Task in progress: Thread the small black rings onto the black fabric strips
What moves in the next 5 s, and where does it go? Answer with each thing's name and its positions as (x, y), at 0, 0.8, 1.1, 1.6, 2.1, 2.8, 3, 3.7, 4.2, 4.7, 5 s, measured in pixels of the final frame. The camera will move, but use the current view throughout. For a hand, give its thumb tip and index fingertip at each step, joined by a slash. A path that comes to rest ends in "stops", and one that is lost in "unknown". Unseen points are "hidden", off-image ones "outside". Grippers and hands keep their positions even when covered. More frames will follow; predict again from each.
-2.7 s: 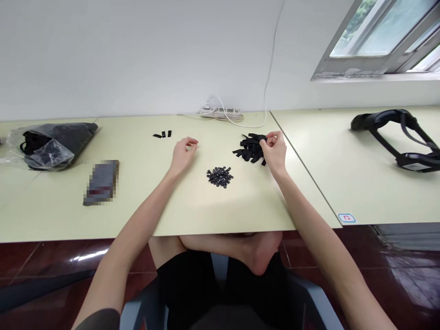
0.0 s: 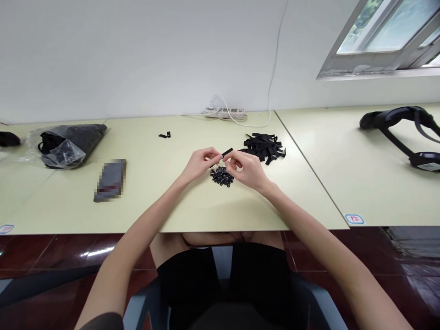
black fabric strip: (227, 152) (225, 162) (228, 163) (222, 154) (221, 156) (217, 163) (217, 165) (221, 162) (218, 162) (262, 131) (265, 136)
left hand: (226, 155)/(221, 161) (228, 163)/(227, 169) (230, 163)/(227, 170) (220, 155)/(217, 161) (220, 157)/(217, 163) (221, 164)/(219, 169) (221, 165)/(219, 170) (224, 159)/(224, 162) (223, 155)/(221, 162) (184, 148)/(184, 143) (179, 144)/(174, 137)
right hand: (228, 161)/(227, 163) (229, 161)/(230, 167) (230, 164)/(231, 168) (230, 165)/(233, 169) (223, 167)/(226, 170) (224, 166)/(221, 169) (224, 166)/(221, 171) (229, 160)/(222, 159) (224, 159)/(227, 162) (264, 129)/(268, 139) (272, 124)/(273, 141)

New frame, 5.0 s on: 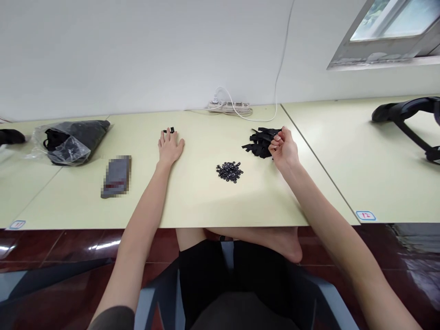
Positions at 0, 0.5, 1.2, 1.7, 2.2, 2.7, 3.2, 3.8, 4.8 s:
black fabric strip: (172, 129) (180, 137) (237, 144) (234, 148) (229, 144) (230, 147) (238, 148) (234, 155) (237, 152)
left hand: (182, 141)/(177, 133) (180, 142)/(180, 141) (234, 153)/(230, 148) (234, 155)/(229, 149) (230, 149)/(223, 143) (232, 150)/(224, 139) (235, 151)/(231, 154) (238, 156)/(232, 161) (238, 154)/(233, 158)
right hand: (279, 119)/(280, 137) (268, 120)/(262, 136) (232, 148)/(234, 151) (234, 145)/(234, 152) (228, 156)/(233, 156) (235, 148)/(234, 149) (237, 147)/(239, 147) (235, 157)/(238, 162) (240, 158)/(243, 164)

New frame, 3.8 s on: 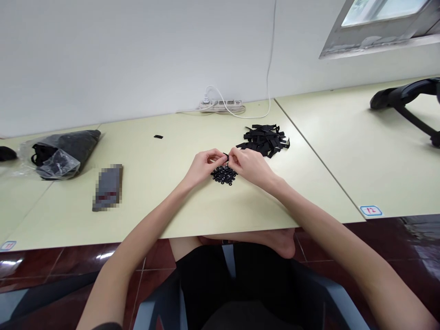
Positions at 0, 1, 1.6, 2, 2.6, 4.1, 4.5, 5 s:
black fabric strip: (226, 157) (229, 154) (223, 154) (223, 157) (218, 162) (221, 154) stops
left hand: (231, 157)/(227, 163) (230, 155)/(227, 160) (225, 151)/(222, 159) (225, 156)/(221, 161) (224, 161)/(222, 165) (229, 160)/(228, 155) (226, 156)/(224, 155) (221, 153)/(218, 154)
right hand: (230, 158)/(233, 163) (234, 158)/(238, 165) (228, 154)/(226, 151) (227, 158)/(224, 162) (228, 166)/(227, 170) (230, 158)/(231, 160) (229, 158)/(231, 161) (232, 153)/(233, 156)

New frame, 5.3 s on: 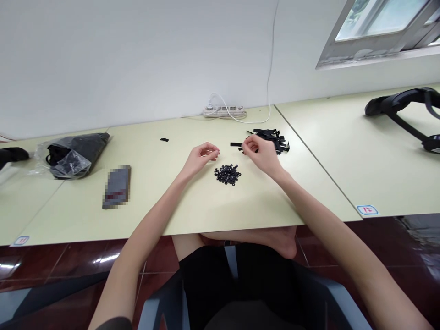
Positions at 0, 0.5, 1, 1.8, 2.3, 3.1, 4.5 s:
black fabric strip: (237, 145) (268, 143) hidden hidden hidden hidden hidden
black fabric strip: (164, 139) (164, 139) (164, 140) (174, 148) (203, 153) (225, 156) (229, 154)
left hand: (222, 152)/(219, 153) (209, 146)/(206, 147) (178, 148)/(174, 140) (180, 149)/(180, 148) (207, 153)/(204, 151) (227, 154)/(224, 149) (232, 156)/(227, 159)
right hand: (243, 145)/(246, 148) (264, 143)/(265, 145) (253, 147)/(248, 144) (254, 142)/(248, 142) (239, 151)/(232, 152) (229, 154)/(231, 157) (227, 160)/(226, 156)

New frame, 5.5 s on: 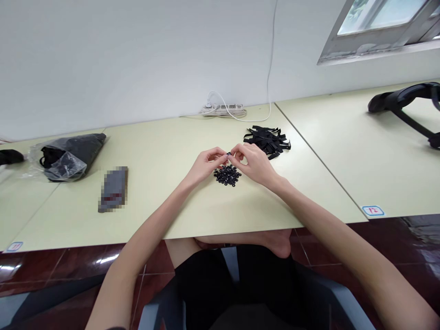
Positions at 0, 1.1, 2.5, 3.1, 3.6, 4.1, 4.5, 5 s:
right hand: (230, 157)/(234, 160) (230, 163)/(230, 161) (239, 151)/(237, 155) (229, 160)/(236, 168) (233, 161)/(236, 167) stops

